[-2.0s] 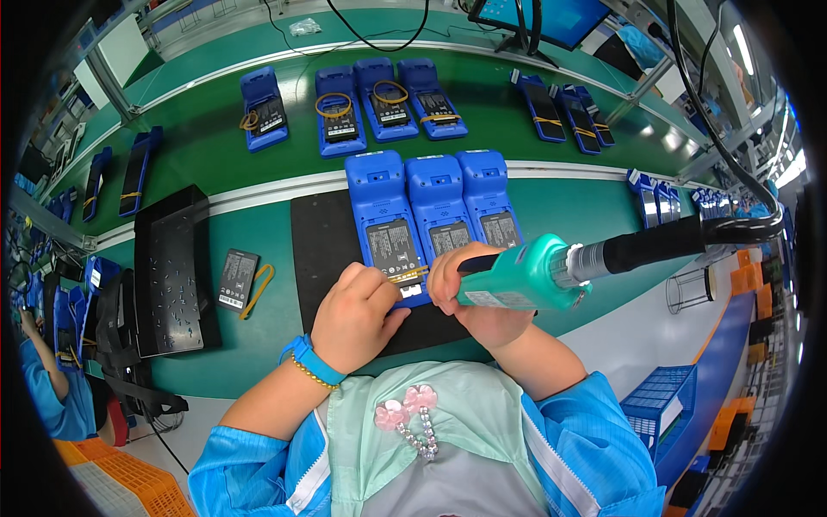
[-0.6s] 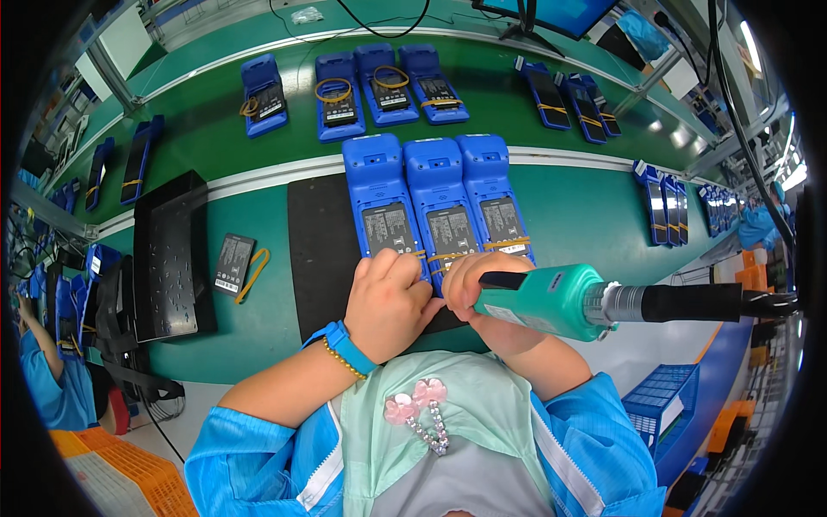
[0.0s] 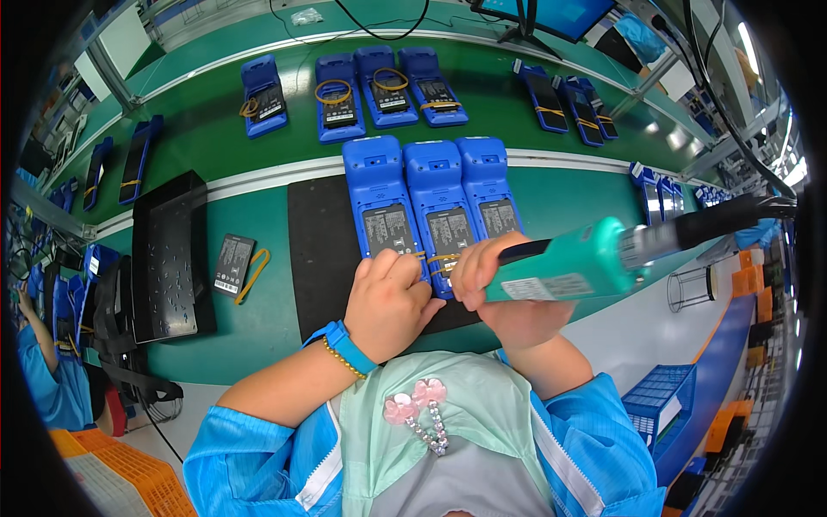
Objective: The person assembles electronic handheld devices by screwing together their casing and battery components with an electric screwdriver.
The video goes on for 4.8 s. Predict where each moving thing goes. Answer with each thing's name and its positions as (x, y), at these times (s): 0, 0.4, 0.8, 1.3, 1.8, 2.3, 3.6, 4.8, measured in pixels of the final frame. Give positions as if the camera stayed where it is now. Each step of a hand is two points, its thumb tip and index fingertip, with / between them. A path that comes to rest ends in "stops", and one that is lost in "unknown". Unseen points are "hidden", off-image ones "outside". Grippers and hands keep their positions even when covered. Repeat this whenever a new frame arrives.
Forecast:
teal electric screwdriver: (558, 266) (604, 260) (599, 261) (587, 264) (576, 269) (575, 264) (566, 208) (564, 220)
left hand: (436, 307)/(424, 301) (453, 313)/(458, 288) (448, 306)/(458, 289) stops
right hand: (557, 275)/(488, 280) (636, 270)/(543, 263) (627, 267)/(537, 266) (604, 267)/(523, 269) (547, 267)/(510, 281) (578, 264)/(513, 274) (604, 226)/(509, 220) (589, 224)/(498, 230)

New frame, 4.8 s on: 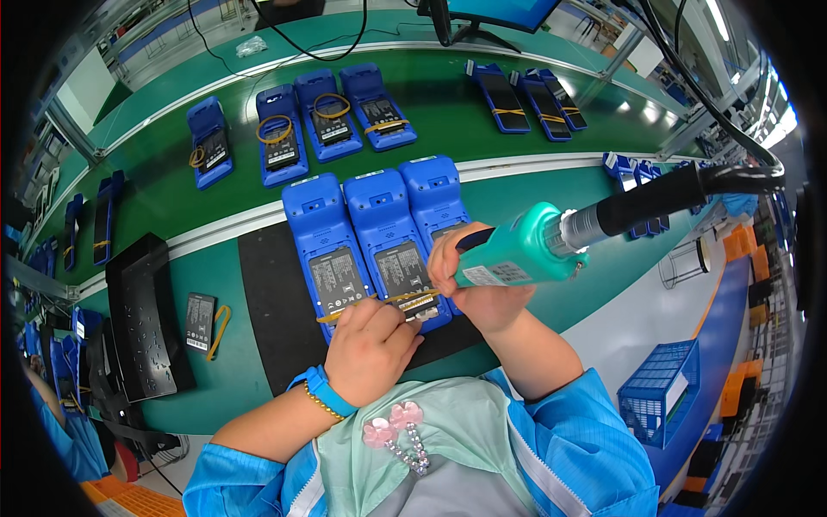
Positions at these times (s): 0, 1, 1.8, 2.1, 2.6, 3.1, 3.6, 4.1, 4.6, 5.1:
teal electric screwdriver: (517, 252) (471, 252) (465, 271) (514, 240) (580, 220) (538, 217) (533, 244) (535, 241) (601, 206) (574, 208)
left hand: (415, 343)/(416, 330) (401, 346)/(410, 329) (399, 345)/(409, 330) (402, 347)/(401, 336) (436, 358)/(454, 338) (451, 341)/(466, 319) (451, 338)/(466, 321) (452, 337)/(466, 320) (455, 341)/(474, 321) (457, 335)/(477, 312)
right hand: (544, 258)/(446, 267) (513, 255)/(398, 282) (391, 291)/(393, 291) (563, 251)/(421, 280) (621, 233)/(512, 234) (579, 245)/(474, 242) (564, 257)/(459, 264) (563, 254)/(460, 263) (639, 222)/(540, 219) (610, 227)/(517, 225)

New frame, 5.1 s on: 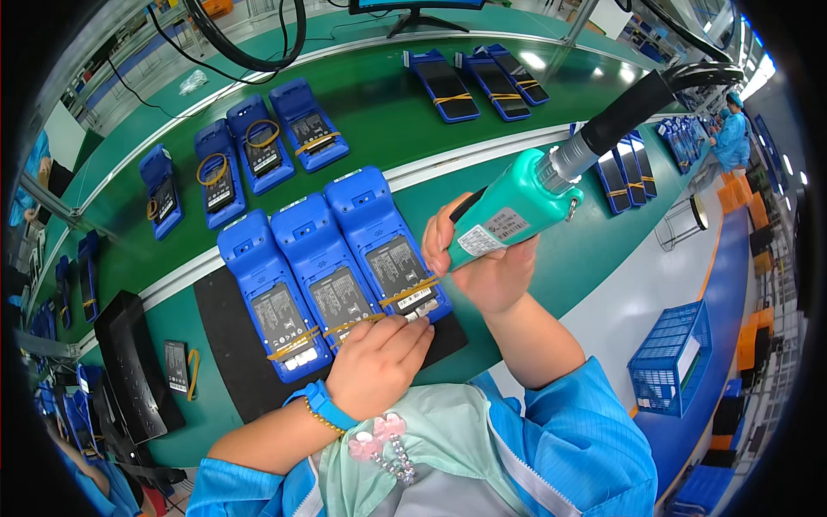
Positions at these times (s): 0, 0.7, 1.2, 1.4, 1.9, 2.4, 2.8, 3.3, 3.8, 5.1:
teal electric screwdriver: (508, 211) (494, 236) (500, 229) (551, 228) (570, 268) (553, 282) (547, 291) (566, 277) (562, 292) (491, 349)
right hand: (557, 231)/(443, 240) (524, 240)/(432, 260) (536, 241)/(435, 254) (591, 236)/(464, 256) (601, 282)/(491, 288) (551, 289)/(476, 289) (529, 286)/(473, 312) (584, 288)/(483, 295) (627, 298)/(463, 328) (414, 350)/(413, 351)

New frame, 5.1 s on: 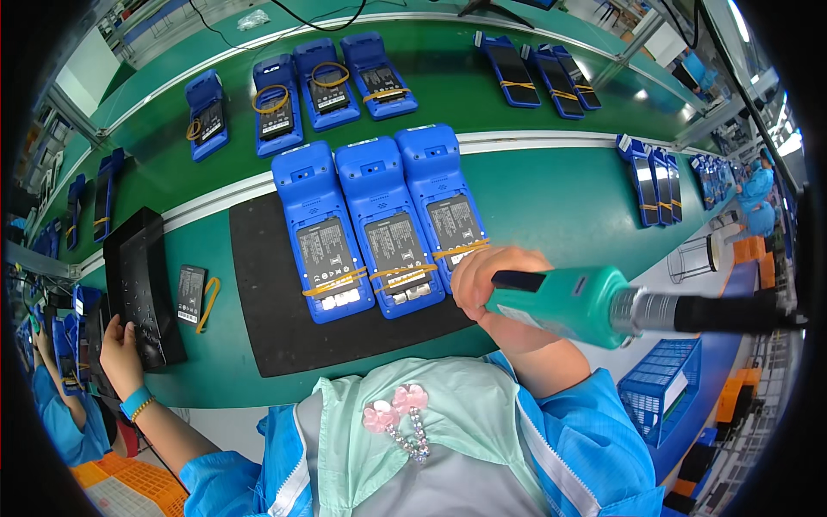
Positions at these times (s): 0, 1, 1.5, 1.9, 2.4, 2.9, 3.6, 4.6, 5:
teal electric screwdriver: (558, 302) (576, 279) (564, 293) (561, 289) (606, 278) (546, 178) (520, 175) (515, 208) (515, 208)
yellow rubber band: (460, 249) (460, 249) (460, 249) (460, 249) (460, 249) (460, 249) (460, 249) (460, 249) (468, 233)
left hand: (126, 327)/(117, 318) (422, 342)/(439, 322) (433, 339)/(455, 311) (437, 337)/(459, 306) (439, 340)/(451, 318) (400, 320)/(410, 303) (326, 304)/(327, 277) (354, 339)/(360, 315) (417, 263)/(457, 281)
right hand: (490, 293)/(479, 298) (615, 284)/(495, 280) (503, 307)/(483, 290) (541, 291)/(479, 296) (649, 285)/(521, 279) (547, 209)/(562, 204) (525, 201)/(560, 166) (464, 289)/(477, 267) (467, 276)/(490, 258)

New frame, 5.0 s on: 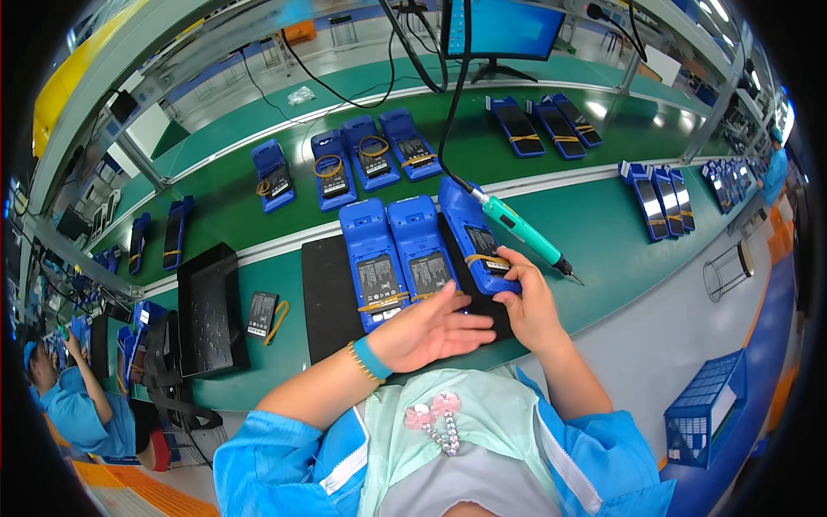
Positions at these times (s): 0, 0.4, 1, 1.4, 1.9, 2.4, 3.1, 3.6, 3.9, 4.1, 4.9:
blue handheld terminal: (477, 237) (445, 263) (379, 271) (366, 270) (297, 258) (183, 299) (181, 303) (195, 296) (193, 298) (186, 299) (194, 299)
yellow rubber band: (488, 261) (454, 297) (403, 326) (396, 344) (352, 318) (222, 285) (212, 307) (221, 294) (212, 289) stops
left hand: (448, 281)/(482, 299) (429, 250)/(471, 258) (382, 273)/(401, 264) (368, 276)/(387, 258) (301, 275)/(302, 238) (167, 297)/(179, 292) (171, 295)/(180, 306) (194, 296)/(178, 308) stops
right hand: (491, 296)/(508, 279) (466, 334)/(479, 309) (404, 354)/(428, 332) (397, 372)/(427, 356) (353, 348)/(372, 347) (225, 338)/(213, 303) (215, 343)/(200, 323) (215, 332)/(212, 315) (205, 324)/(210, 315) (204, 321)/(208, 314) (206, 318)/(201, 303)

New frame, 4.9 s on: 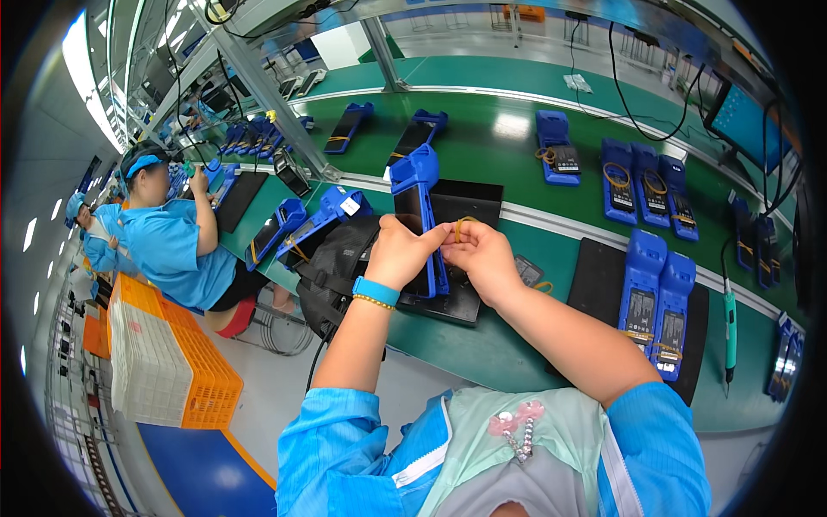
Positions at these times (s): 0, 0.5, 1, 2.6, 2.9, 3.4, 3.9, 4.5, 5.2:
left hand: (444, 227)/(394, 226) (427, 222)/(431, 229) (433, 224)/(435, 227) (368, 221)/(429, 213) (370, 228)/(430, 216) (379, 206)/(433, 216) (384, 208)/(438, 216) (406, 215)/(435, 218) (412, 213)/(442, 223)
right hand: (445, 251)/(443, 232) (432, 259)/(431, 228) (435, 258)/(436, 224) (442, 260)/(445, 231) (443, 262)/(446, 236) (442, 249)/(439, 240) (443, 243)/(445, 237) (452, 251)/(459, 228) (450, 258)/(446, 230)

